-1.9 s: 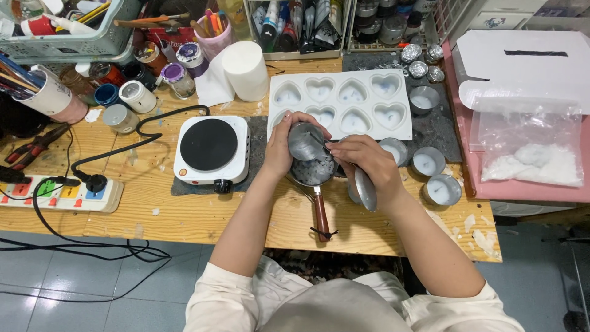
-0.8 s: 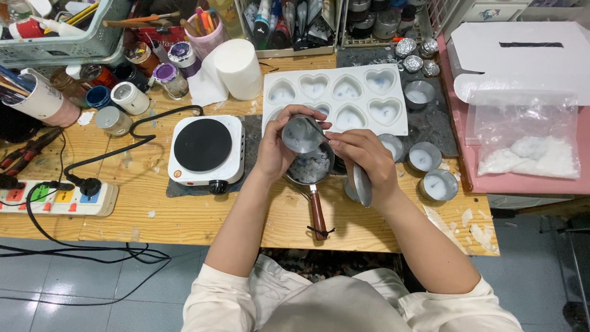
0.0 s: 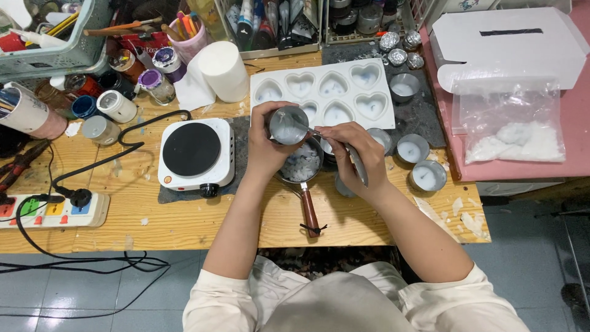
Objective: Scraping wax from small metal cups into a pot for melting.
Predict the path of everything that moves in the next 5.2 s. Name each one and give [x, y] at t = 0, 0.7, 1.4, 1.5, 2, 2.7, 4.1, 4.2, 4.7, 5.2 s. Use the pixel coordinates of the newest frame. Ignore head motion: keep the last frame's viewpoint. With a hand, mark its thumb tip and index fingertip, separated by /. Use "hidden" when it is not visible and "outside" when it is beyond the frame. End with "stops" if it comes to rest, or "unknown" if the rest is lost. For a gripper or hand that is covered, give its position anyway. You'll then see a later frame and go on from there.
metal spoon: [352, 155] [359, 139] [299, 116] [288, 116] [276, 124] [278, 132] [280, 132] [279, 132] [283, 131] [285, 131]
small metal cup: [288, 125] [286, 129] [273, 119] [276, 122] [269, 130] [271, 136] [276, 133] [275, 133] [277, 137] [280, 136]
left hand: [311, 136]/[282, 107] [308, 135]/[284, 107] [252, 125]/[268, 97] [256, 125]/[274, 100] [243, 121]/[269, 111] [246, 119]/[273, 120] [253, 117]/[278, 116] [251, 117]/[275, 118] [256, 118]/[279, 124] [259, 117]/[281, 123]
right hand: [330, 137]/[328, 133] [346, 127]/[341, 124] [310, 120]/[314, 119] [304, 115]/[310, 117] [299, 125]/[298, 120] [301, 130]/[299, 125] [304, 133]/[304, 128] [300, 132]/[302, 128] [296, 130]/[301, 131] [288, 130]/[304, 133]

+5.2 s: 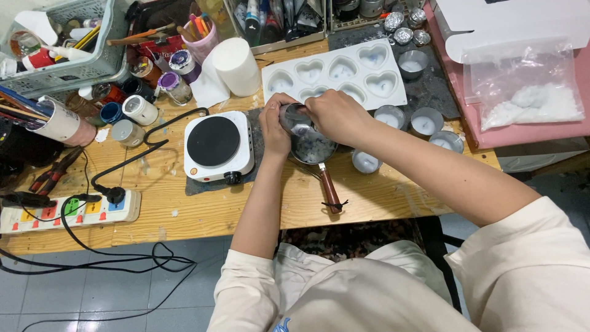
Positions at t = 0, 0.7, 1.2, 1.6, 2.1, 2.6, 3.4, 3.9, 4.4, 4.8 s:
metal spoon: [299, 113] [306, 112] [318, 126] [312, 122] [341, 104] [378, 89] [356, 112] [355, 113] [351, 113] [346, 122]
small metal cup: [295, 118] [293, 118] [299, 120] [299, 117] [286, 107] [291, 100] [298, 104] stops
small candle wick: hidden hidden hidden hidden [318, 111] [349, 85] [331, 116] [327, 122] [328, 119] [326, 125]
left hand: [274, 102]/[294, 107] [272, 98]/[296, 104] [278, 102]/[302, 106] [280, 100]/[304, 103] [263, 92]/[284, 94] [304, 116]/[288, 82] [319, 127]/[322, 104] [325, 129]/[320, 117] [324, 127]/[324, 115] [324, 133]/[325, 120]
right hand: [302, 112]/[317, 114] [313, 114]/[332, 113] [322, 135]/[318, 121] [314, 131]/[311, 115] [326, 114]/[326, 110] [357, 88]/[358, 88] [338, 111]/[339, 119] [336, 117]/[341, 125] [337, 121]/[335, 115] [339, 126]/[337, 116]

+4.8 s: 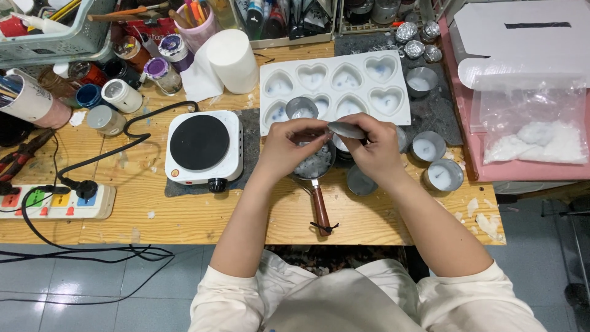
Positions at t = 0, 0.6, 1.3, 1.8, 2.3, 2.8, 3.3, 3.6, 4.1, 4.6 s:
metal spoon: [349, 131] [352, 122] [354, 124] [348, 128] [353, 122] [353, 119] [353, 118] [352, 120] stops
left hand: [325, 139]/[327, 125] [326, 129]/[324, 120] [328, 133]/[330, 125] [324, 130]/[325, 123] [329, 136]/[331, 121] [323, 129]/[325, 116] [327, 131]/[327, 118] [327, 130]/[328, 119] [324, 128]/[323, 124] [326, 125]/[323, 135]

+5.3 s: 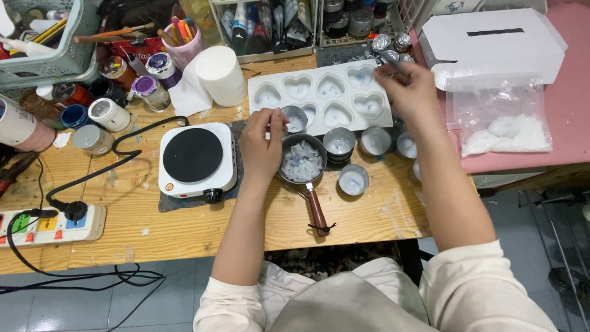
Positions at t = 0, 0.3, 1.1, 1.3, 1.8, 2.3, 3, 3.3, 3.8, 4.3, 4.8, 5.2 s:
metal spoon: [393, 65] [397, 44] [389, 92] [365, 93] [309, 118] [272, 124] [275, 121] [270, 119] [270, 113] [270, 121] [283, 131] [289, 135]
small metal cup: [293, 119] [293, 119] [293, 116] [288, 123] [285, 116] [262, 126] [270, 123] [269, 124] [269, 115] [269, 127] [284, 136] [289, 140]
left hand: [279, 112]/[284, 122] [276, 110]/[279, 113] [310, 134]/[290, 99] [312, 138]/[282, 106] [267, 118]/[275, 98] [240, 123]/[264, 113] [248, 111]/[273, 106] [246, 117]/[269, 109] [252, 119]/[257, 103] [249, 117]/[268, 114] [268, 110]/[285, 121] [276, 114]/[290, 123]
right hand: [374, 78]/[377, 75] [391, 48]/[397, 49] [385, 77]/[363, 91] [364, 97]/[363, 98] [316, 122]/[323, 118] [297, 125]/[293, 115] [301, 122]/[299, 114] [294, 122]/[295, 119] [294, 119]/[293, 111] [292, 126]/[293, 121] [306, 127]/[305, 124] [309, 125]/[306, 118]

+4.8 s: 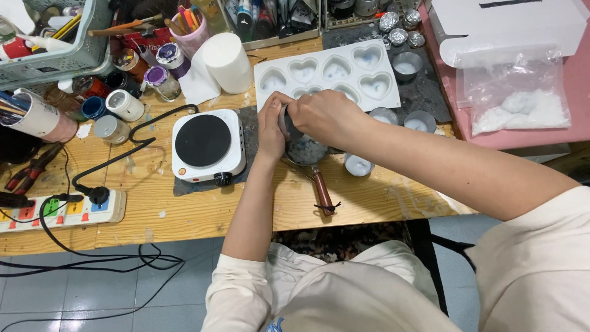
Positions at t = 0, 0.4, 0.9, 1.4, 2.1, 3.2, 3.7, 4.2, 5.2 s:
metal spoon: [289, 120] [296, 123] [295, 120] [294, 125] [293, 124] [281, 110] [290, 110] [293, 109] [317, 202]
small metal cup: [288, 123] [293, 125] [292, 121] [291, 124] [292, 126] [279, 115] [286, 115] [289, 116] [281, 100]
left hand: [275, 100]/[292, 110] [283, 103]/[297, 111] [275, 100]/[294, 105] [282, 103]/[298, 110] [278, 107]/[296, 111] [262, 101]/[283, 101] [267, 102]/[288, 102] [267, 102]/[291, 102] [252, 99]/[271, 82]
right hand: [313, 115]/[312, 111] [316, 113]/[312, 106] [322, 112]/[323, 107] [316, 121]/[317, 118] [319, 123]/[316, 120] [308, 111]/[308, 104] [318, 118]/[312, 116] [295, 117]/[304, 121] [329, 206]/[326, 188]

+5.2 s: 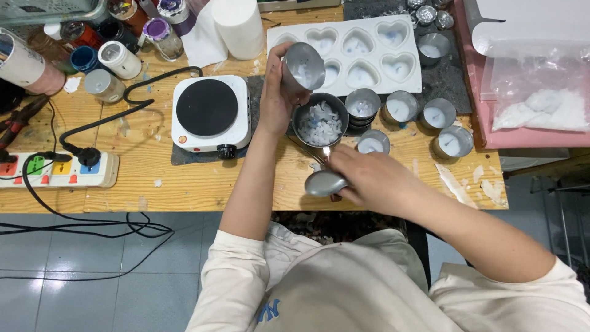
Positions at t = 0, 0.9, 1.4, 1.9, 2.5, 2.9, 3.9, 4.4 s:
metal spoon: [329, 184] [302, 178] [396, 82] [382, 99] [430, 145] [430, 141] [418, 111] [356, 90]
small metal cup: [303, 67] [316, 73] [327, 72] [359, 103] [414, 147] [415, 146] [406, 156] hidden
small metal cup: [372, 144] [372, 144] [372, 144] [372, 144] [372, 144] [372, 144] [334, 100] [330, 86]
left hand: [271, 63]/[291, 46] [326, 92]/[309, 48] [339, 98]/[320, 49] [358, 125]/[350, 80] [348, 103]/[352, 79] [344, 101]/[348, 87] [308, 76]/[341, 80] [299, 74]/[324, 61]
right hand: [341, 189]/[340, 169] [319, 172]/[315, 165] [367, 97]/[377, 79] [358, 128]/[368, 82] [408, 170]/[423, 132] [408, 160]/[428, 136] [385, 127]/[423, 101] [371, 96]/[372, 88]

